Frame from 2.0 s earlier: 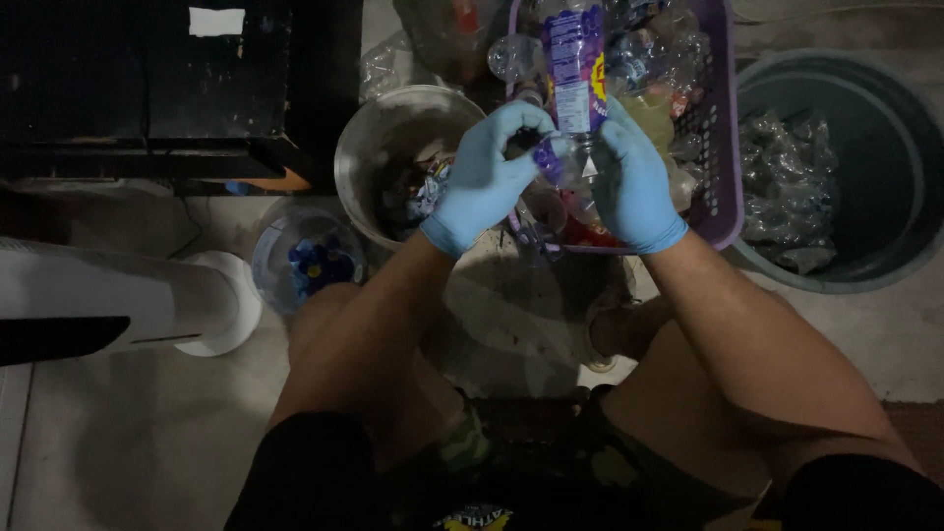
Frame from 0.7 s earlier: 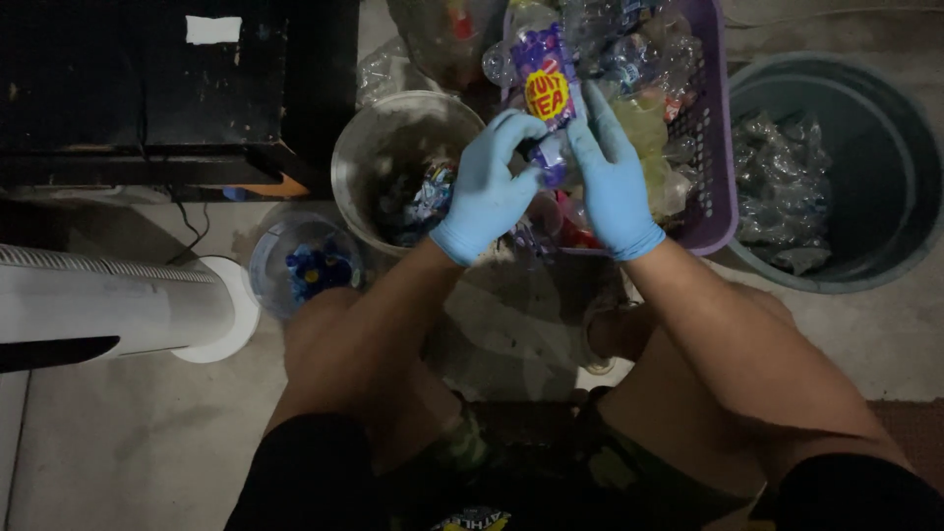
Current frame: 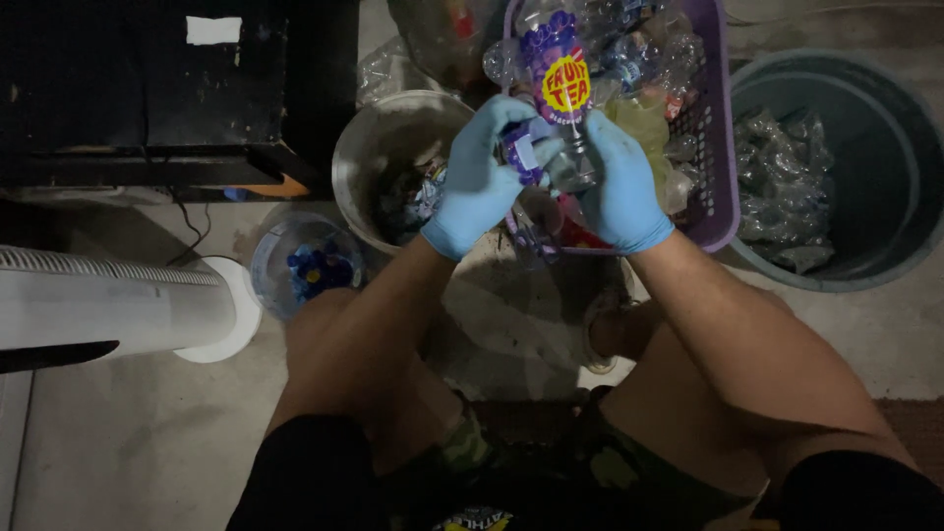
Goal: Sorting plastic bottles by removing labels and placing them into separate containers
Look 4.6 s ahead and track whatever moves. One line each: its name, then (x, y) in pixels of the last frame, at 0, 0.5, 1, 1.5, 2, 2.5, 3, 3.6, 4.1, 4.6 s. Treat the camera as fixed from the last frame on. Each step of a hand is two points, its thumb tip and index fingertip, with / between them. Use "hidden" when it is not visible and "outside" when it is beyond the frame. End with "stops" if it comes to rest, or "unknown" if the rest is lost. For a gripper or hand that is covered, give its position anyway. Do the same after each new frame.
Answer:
clear plastic bottle with yellow neck ring: (561, 86) (569, 92) (565, 88) (574, 90) (567, 107) (575, 95) (558, 106) stops
purple Fruit Tea label: (556, 80) (568, 95) (561, 88) (569, 90) (566, 104) (569, 95) (555, 106) stops
left hand: (557, 154)/(534, 123) (546, 165)/(559, 146) (537, 135)/(534, 125) (545, 141)/(542, 127) (533, 160)/(543, 130) (542, 128)/(529, 120) (547, 151)/(530, 137) (503, 123)/(510, 128) (551, 141)/(537, 127) (542, 125)/(525, 118)
right hand: (574, 134)/(555, 121) (566, 121)/(582, 96) (572, 106)/(564, 103) (586, 107)/(578, 91) (556, 124)/(571, 100) (580, 119)/(586, 89) (550, 142)/(584, 80) (565, 140)/(580, 83) (564, 137)/(593, 83) (568, 135)/(592, 88)

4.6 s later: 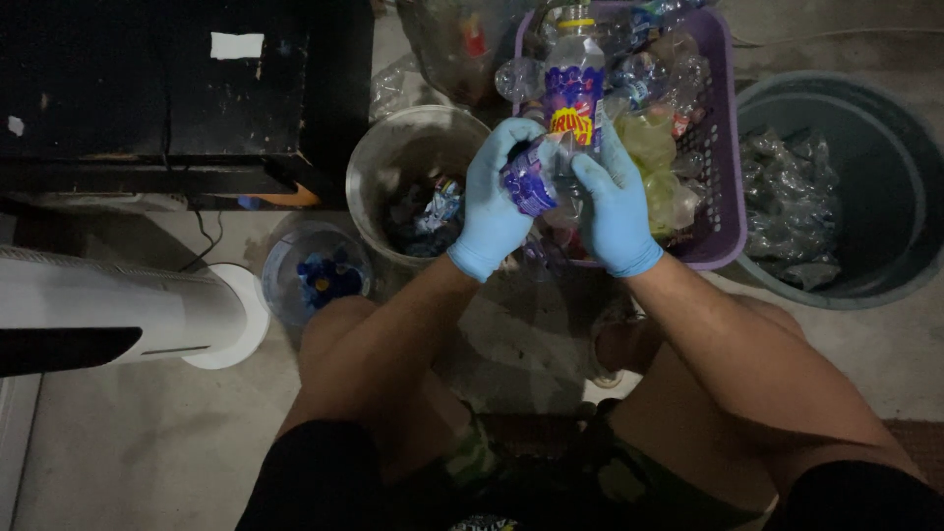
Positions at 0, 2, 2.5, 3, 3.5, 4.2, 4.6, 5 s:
clear plastic bottle with yellow neck ring: (572, 121) (569, 130) (581, 128) (573, 141) (575, 140) (575, 154) (581, 152) (568, 164)
purple Fruit Tea label: (563, 124) (543, 130) (568, 148) (537, 155) (551, 165) (539, 149) (554, 160) (542, 146)
left hand: (551, 141)/(535, 134) (528, 154)/(523, 147) (586, 182)/(555, 140) (494, 122)/(509, 131) (545, 143)/(544, 138) (505, 129)/(514, 129) (558, 154)/(541, 140) (510, 140)/(508, 120)
right hand: (575, 151)/(599, 107) (571, 146)/(589, 101) (565, 157)/(612, 92) (577, 146)/(582, 105) (554, 153)/(565, 118) (565, 151)/(574, 112) (573, 144)/(572, 119) (563, 151)/(557, 126)

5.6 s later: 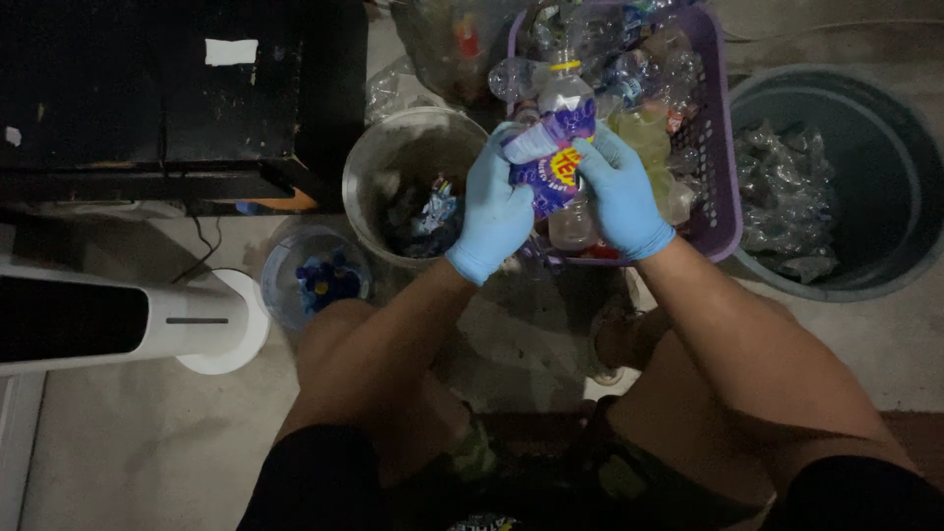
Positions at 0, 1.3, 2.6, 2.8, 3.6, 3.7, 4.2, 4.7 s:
clear plastic bottle with yellow neck ring: (569, 148) (566, 145) (568, 149) (572, 151) (564, 159) (564, 158) (560, 162) (551, 154)
purple Fruit Tea label: (552, 159) (543, 154) (509, 184) (502, 189) (521, 205) (523, 205) (499, 200) (516, 196)
left hand: (522, 181)/(527, 137) (520, 148)/(517, 129) (478, 129)/(506, 122) (501, 140)/(508, 126) (517, 140)/(518, 159) (531, 147)/(527, 159) (479, 117)/(498, 136) (501, 130)/(509, 138)
right hand: (561, 142)/(559, 120) (540, 175)/(590, 96) (560, 169)/(585, 106) (564, 161)/(595, 90) (555, 176)/(582, 98) (535, 178)/(596, 90) (542, 180)/(567, 100) (543, 177)/(590, 83)

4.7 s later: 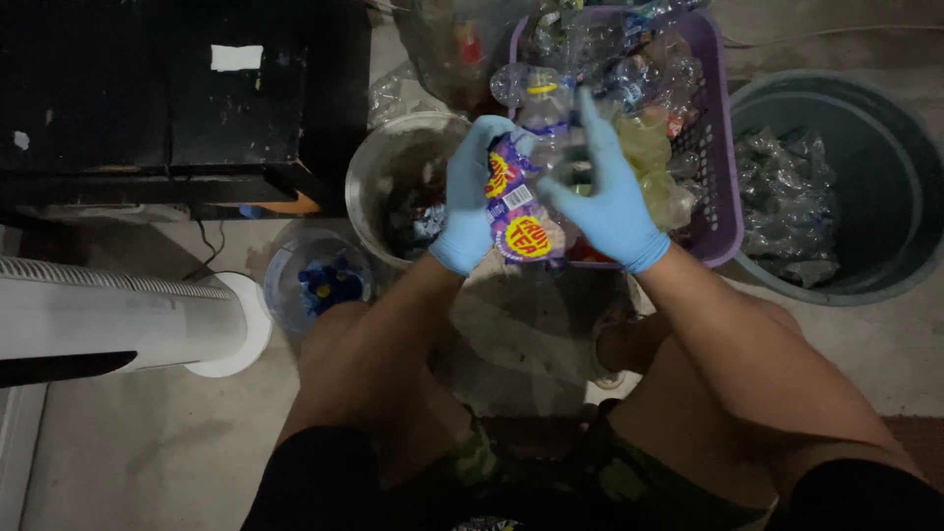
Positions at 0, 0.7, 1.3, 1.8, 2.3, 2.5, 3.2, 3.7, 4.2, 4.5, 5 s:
clear plastic bottle with yellow neck ring: (553, 159) (558, 159) (555, 163) (558, 162) (561, 163) (569, 156) (567, 160) (566, 160) (581, 159) (577, 165) (587, 162)
purple Fruit Tea label: (518, 201) (533, 194) (530, 192) (529, 197) (524, 197) (530, 187) (523, 192) (525, 198) (506, 189) (500, 188) (489, 178)
left hand: (503, 136)/(512, 143) (526, 158)/(520, 143) (523, 143)/(514, 138) (508, 142)/(505, 132) (518, 177)/(497, 126) (531, 155)/(516, 127) (504, 141)/(508, 130) (519, 154)/(510, 132) (487, 124)/(506, 114) (485, 120)/(511, 105) (498, 134)/(516, 109)
right hand: (545, 182)/(591, 89) (542, 175)/(576, 96) (553, 170)/(573, 102) (542, 181)/(582, 101) (562, 172)/(583, 119) (548, 165)/(581, 104) (548, 182)/(576, 103) (552, 173)/(583, 95) (594, 147)/(583, 107) (561, 179)/(563, 143) (578, 171)/(564, 137)

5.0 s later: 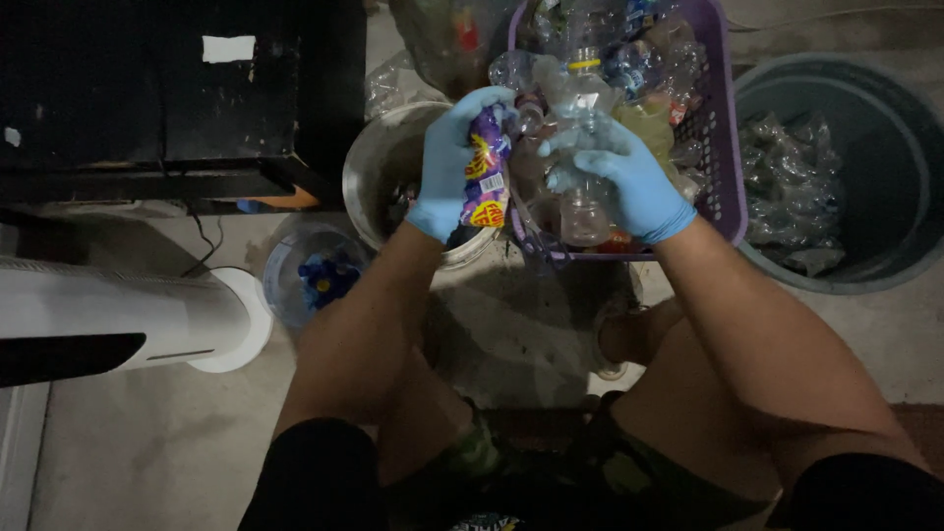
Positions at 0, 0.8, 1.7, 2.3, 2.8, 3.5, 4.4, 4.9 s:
clear plastic bottle with yellow neck ring: (586, 150) (578, 151) (540, 189) (511, 196) (511, 187) (514, 183) (523, 140) (532, 136)
purple Fruit Tea label: (485, 168) (435, 205) hidden hidden hidden hidden hidden hidden
left hand: (494, 123)/(512, 96) (435, 193)/(421, 185) (535, 110)/(561, 99) (487, 170)/(516, 162) (533, 89)/(569, 93) (492, 109)/(533, 93) (550, 102)/(534, 94) (562, 113)/(538, 95)
right hand: (576, 159)/(562, 125) (566, 154)/(573, 115) (583, 230)/(502, 223) (538, 238)/(485, 240) (528, 219)/(488, 230) (529, 223)/(502, 241) (506, 182)/(515, 173) (509, 160)/(521, 159)

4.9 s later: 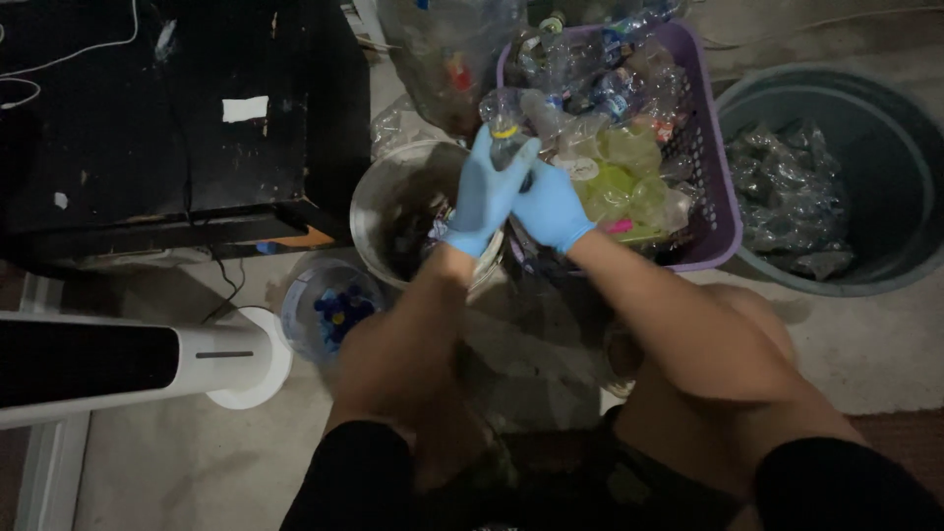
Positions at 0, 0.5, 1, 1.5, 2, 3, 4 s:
clear plastic bottle with yellow neck ring: (513, 165) (499, 237) (494, 177) (510, 172) (498, 160) (501, 179) (663, 100)
left hand: (537, 143)/(516, 128) (477, 195)/(518, 158) (502, 127)/(495, 126) (512, 146)/(505, 146) (495, 96)/(489, 85) (501, 137)/(501, 128) (510, 159)/(512, 157)
right hand: (494, 189)/(506, 187) (486, 273)/(488, 268) (481, 206)/(488, 215) (496, 198)/(513, 174) (531, 159)/(498, 169) (479, 210)/(495, 191) (636, 131)/(674, 113)

